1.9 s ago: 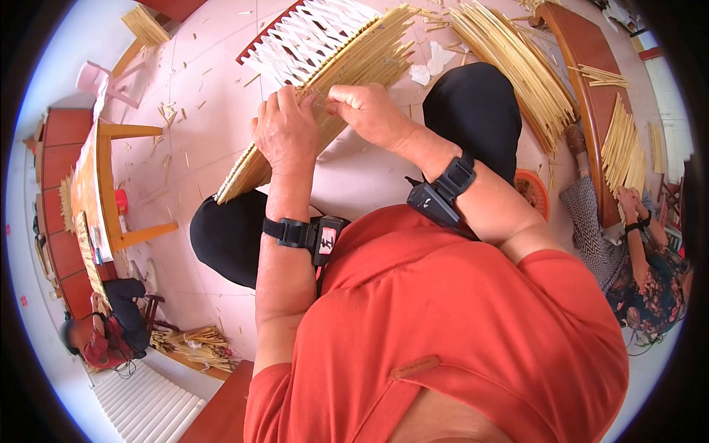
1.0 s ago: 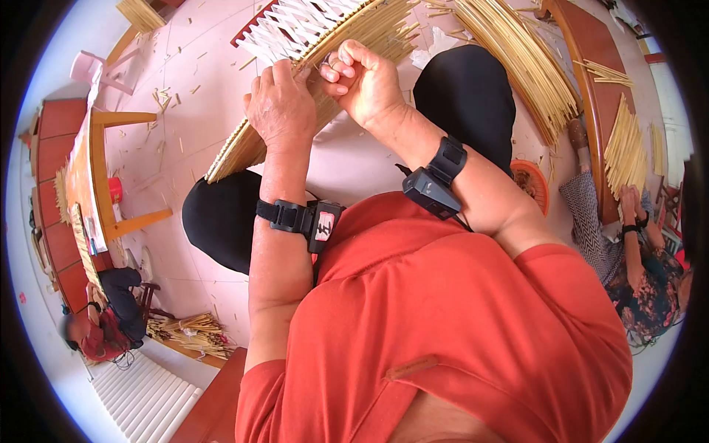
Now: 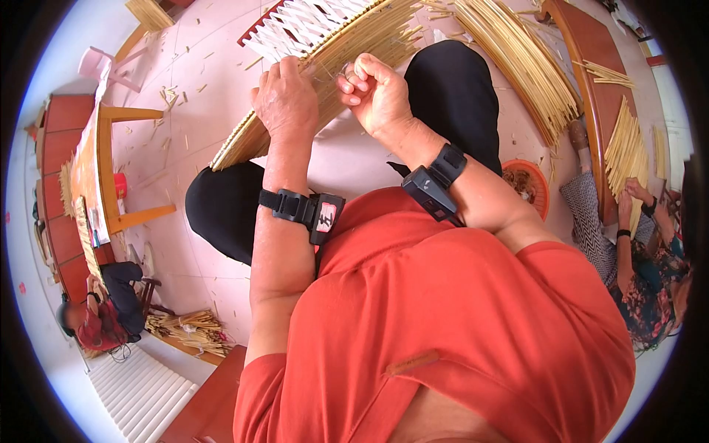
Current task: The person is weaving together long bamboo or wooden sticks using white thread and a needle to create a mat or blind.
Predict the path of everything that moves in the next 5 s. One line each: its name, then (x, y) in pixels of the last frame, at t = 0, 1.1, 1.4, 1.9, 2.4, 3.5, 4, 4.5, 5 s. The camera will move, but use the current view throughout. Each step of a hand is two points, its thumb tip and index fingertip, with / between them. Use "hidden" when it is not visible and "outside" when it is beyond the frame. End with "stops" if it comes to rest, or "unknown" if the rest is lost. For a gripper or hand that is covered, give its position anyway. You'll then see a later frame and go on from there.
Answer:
woven bamboo stick mat: (329, 72) (326, 71) (309, 76) (307, 86) (317, 122) (339, 94) (349, 90) (334, 116) (337, 98)
white thread: (329, 73) (331, 72) (331, 97) (339, 85) (342, 85) (368, 75) (372, 87) (341, 117) (446, 111)
left hand: (299, 72)/(294, 64) (305, 67)/(299, 60) (278, 49)/(268, 50) (289, 67)/(292, 46) (336, 107)/(341, 87) (327, 106)/(329, 111) (326, 108)/(324, 113) (335, 111)/(332, 109) (313, 96)/(331, 63)
right hand: (363, 60)/(371, 80) (364, 70)/(369, 86) (371, 100)/(381, 116) (420, 35)/(428, 54) (384, 54)/(395, 79) (475, 16)/(441, 13) (501, 21)/(470, 12) (340, 101)/(342, 96) (548, 118)/(545, 119)

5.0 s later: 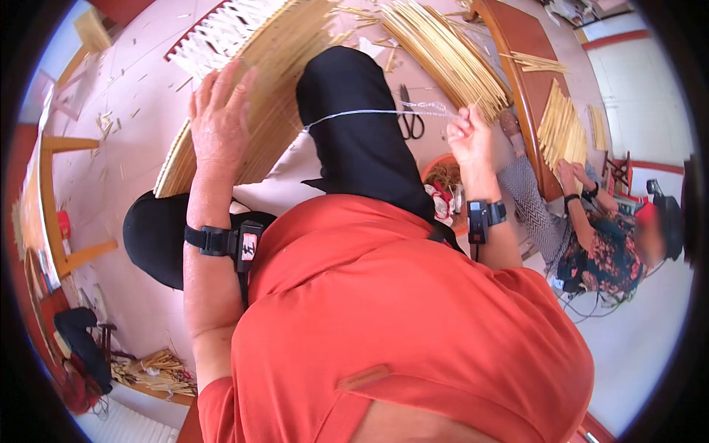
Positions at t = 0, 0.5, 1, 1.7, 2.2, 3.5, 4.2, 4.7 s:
woven bamboo stick mat: (260, 105) (284, 85) (264, 111) (264, 111) (253, 92) (247, 25) (234, 47) (235, 48)
white thread: (371, 112) (373, 143) (332, 142) (346, 149) (316, 136) (232, 42) stops
metal sewing needle: hidden hidden hidden (488, 231) (488, 219) (246, 50) (240, 51) (239, 51)
left hand: (238, 107)/(255, 71) (245, 106)/(249, 98) (256, 257)/(256, 249) (263, 114)/(263, 114) (212, 82)/(196, 73) (214, 50)/(213, 25) (212, 53)/(214, 33) (211, 53)/(213, 34)
right hand: (475, 105)/(472, 107) (498, 170)/(497, 171) (489, 178)/(484, 178) (489, 244)/(486, 245) (481, 226)/(479, 232) (254, 56)/(246, 49) (248, 57)/(242, 54) (245, 55)/(238, 49)

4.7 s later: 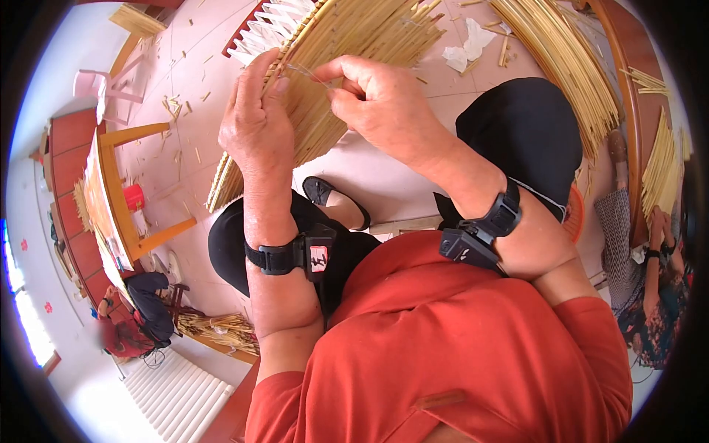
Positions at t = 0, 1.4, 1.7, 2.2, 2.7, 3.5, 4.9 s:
woven bamboo stick mat: (316, 97) (311, 97) (315, 76) (331, 48) (328, 49) (320, 102) (358, 107)
white thread: (301, 70) (286, 62) (278, 63) (360, 140) (361, 143) (372, 153) (543, 217)
metal sewing needle: (322, 83) (309, 78) (298, 61) (306, 75) (308, 77) (314, 81) (358, 114)
left hand: (279, 82)/(274, 54) (262, 69)/(257, 43) (260, 72)/(249, 49) (285, 75)/(278, 54) (285, 76)/(278, 54) (287, 86)/(279, 59) (331, 126)/(336, 103)
right hand: (334, 94)/(321, 77) (326, 93)/(320, 90) (322, 82)/(306, 79) (317, 90)/(299, 73) (321, 93)/(303, 73) (329, 92)/(309, 82) (379, 121)/(365, 126)

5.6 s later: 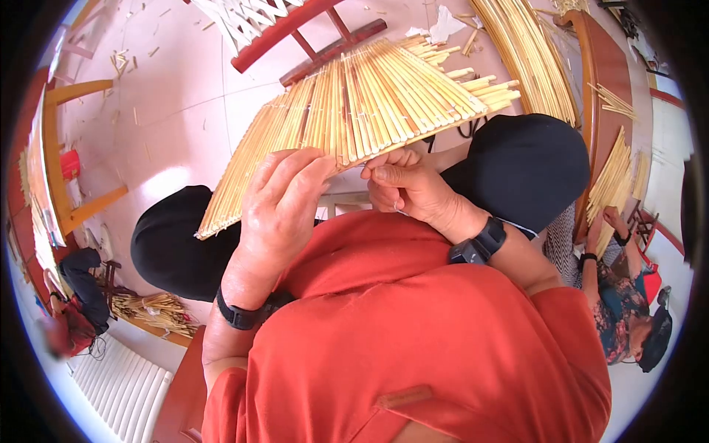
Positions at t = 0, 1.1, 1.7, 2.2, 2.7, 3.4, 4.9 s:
woven bamboo stick mat: (349, 111) (347, 99) (349, 90) (349, 88) (328, 121) hidden (192, 46)
white thread: (397, 206) (406, 203) (396, 192) (393, 185) (365, 171) (353, 147) (311, 71)
left hand: (320, 183)/(330, 156) (317, 159)/(362, 108) (329, 152)/(359, 105) (333, 137)/(364, 97) (264, 196)/(280, 137) unknown
right hand: (378, 168)/(365, 176) (382, 160)/(366, 166) (378, 141)/(367, 152) (374, 129)/(369, 128) (383, 179)/(366, 158) (589, 228)/(517, 193) (290, 143)/(294, 153)

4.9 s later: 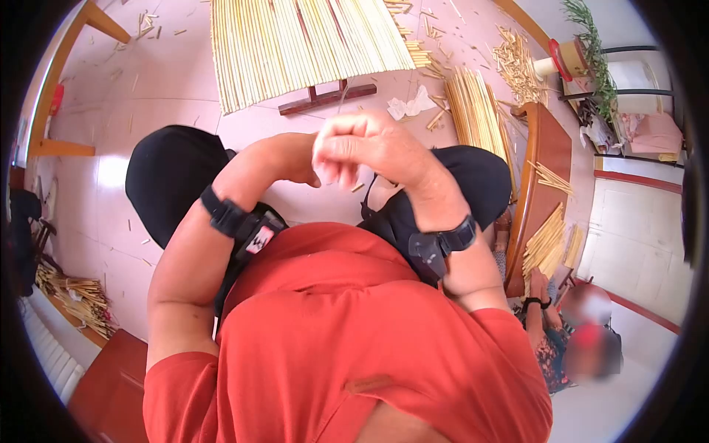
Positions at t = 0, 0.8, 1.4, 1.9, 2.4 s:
woven bamboo stick mat: (310, 39) (315, 26) (279, 53) (266, 48) (250, 47)
white thread: (341, 102) (333, 124) (333, 124) (292, 150) (290, 149)
left hand: (319, 168)/(331, 155) (283, 57)/(289, 55) (227, 116)/(234, 117) (250, 114)/(258, 104) (256, 112)/(261, 110)
right hand: (343, 135)/(338, 145) (401, 78)/(398, 53) (303, 109)/(300, 103) (253, 111)/(249, 104) (229, 115)/(229, 110)

